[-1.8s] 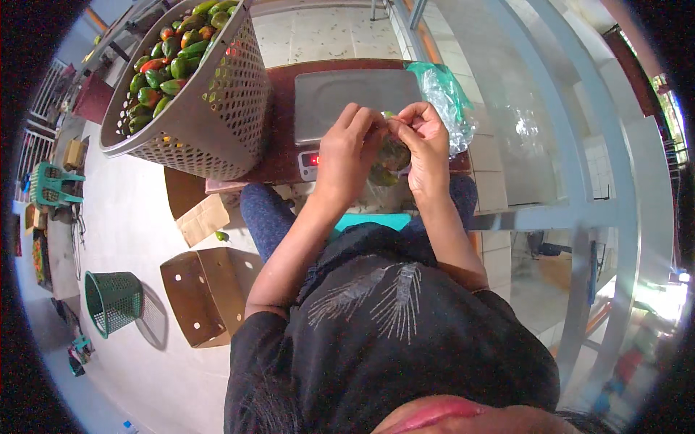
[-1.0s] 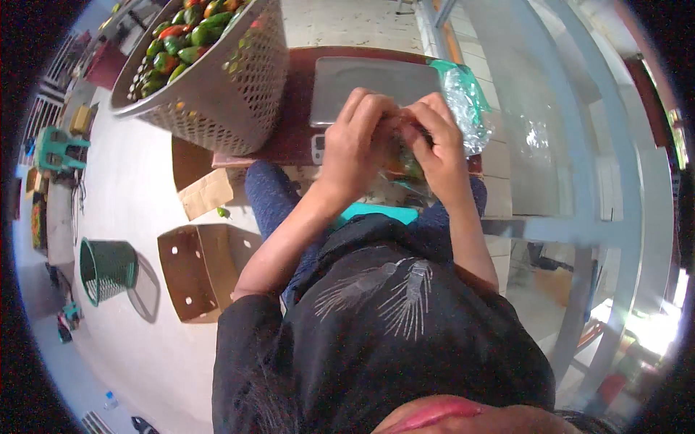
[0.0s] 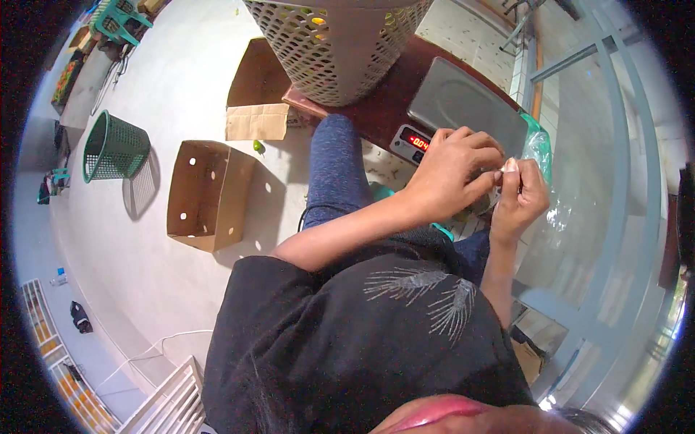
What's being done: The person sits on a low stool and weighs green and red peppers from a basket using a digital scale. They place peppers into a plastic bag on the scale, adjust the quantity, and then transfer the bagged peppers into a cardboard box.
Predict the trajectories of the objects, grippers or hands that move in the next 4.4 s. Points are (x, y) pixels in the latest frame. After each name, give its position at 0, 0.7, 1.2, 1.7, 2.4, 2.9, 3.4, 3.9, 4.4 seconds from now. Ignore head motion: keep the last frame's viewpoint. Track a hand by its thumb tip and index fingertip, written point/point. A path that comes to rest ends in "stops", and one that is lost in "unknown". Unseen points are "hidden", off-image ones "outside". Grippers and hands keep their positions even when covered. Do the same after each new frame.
clear plastic bag of peppers: (311, 158) (211, 148) (205, 201) (230, 174) (248, 178) (254, 193) stops
left hand: (496, 178)/(497, 165) (197, 153)/(193, 153) (196, 202)/(199, 206) (237, 190)/(232, 192) (258, 186)/(256, 183) (269, 163)/(267, 165) (271, 164)/(269, 166) (298, 168)/(295, 169) (284, 129)/(276, 114)
right hand: (510, 160)/(508, 172) (464, 170)/(465, 178) (468, 181)/(465, 186) (482, 153)/(479, 160) (395, 15)/outside (427, 41)/(430, 16) (418, 38)/(426, 16) (407, 32)/(417, 14) (365, 30)/(375, 13)

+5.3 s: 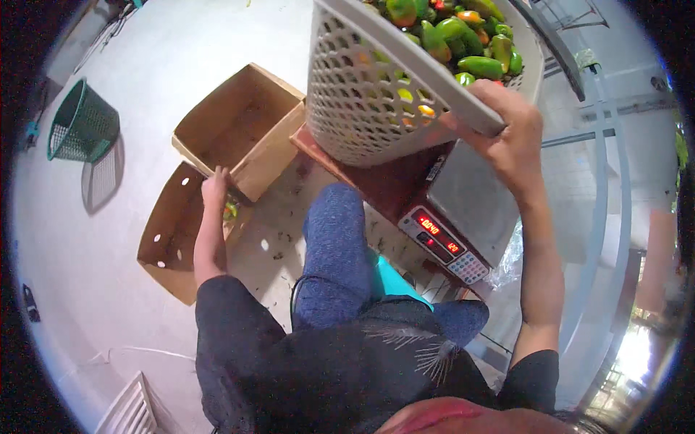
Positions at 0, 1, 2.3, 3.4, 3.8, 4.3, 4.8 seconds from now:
single green pepper: hidden hidden hidden hidden hidden (279, 201) (366, 224)
cardboard box with flap: (241, 128) (236, 139) (260, 209) (259, 210) (277, 215) (443, 338) (443, 338)
cardboard box with holes: (182, 233) (191, 257) (305, 347) stops
left hand: (224, 178)/(227, 170) (237, 227)/(225, 222) (282, 255)/(280, 250) (257, 289)/(254, 282) (266, 237)/(261, 234) (292, 188)/(299, 193) (383, 232)/(388, 221)
right hand: (449, 120)/(466, 96) (500, 296)/(502, 287) (482, 283)/(481, 276) (479, 292)/(479, 284) (496, 308)/(498, 302) (494, 300)/(493, 297) (489, 278)/(498, 271)

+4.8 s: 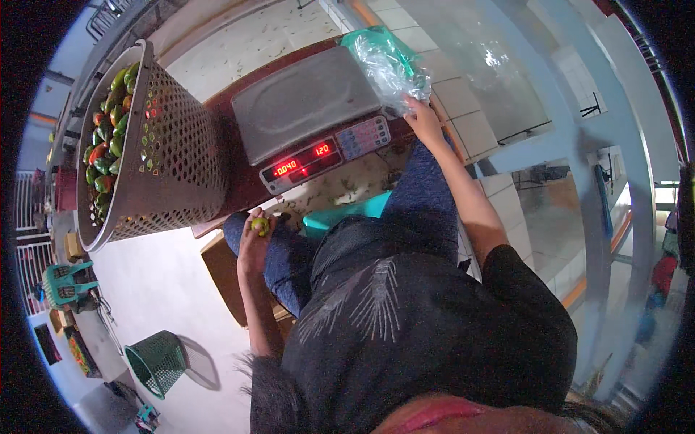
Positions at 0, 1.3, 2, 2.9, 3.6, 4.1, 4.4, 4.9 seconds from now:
single green pepper: (261, 226) (288, 171) (322, 200) (335, 208) (269, 203) (257, 200) (254, 199) (258, 188)
blue knife: hidden (605, 162) (372, 196) (383, 168) (575, 141) (602, 159) (598, 176) hidden
left hand: (256, 223)/(260, 210) (265, 168)/(297, 152) (315, 198)/(330, 189) (322, 209)/(335, 197) (258, 203)/(273, 188) (247, 199)/(259, 184) (244, 199)/(255, 184) (256, 191)/(261, 175)
right hand: (405, 112)/(403, 98) (592, 186)/(591, 174) (376, 208)/(391, 200) (404, 182)/(403, 170) (568, 154)/(563, 154) (604, 182)/(612, 162) (600, 195)/(609, 175) (607, 205)/(615, 192)

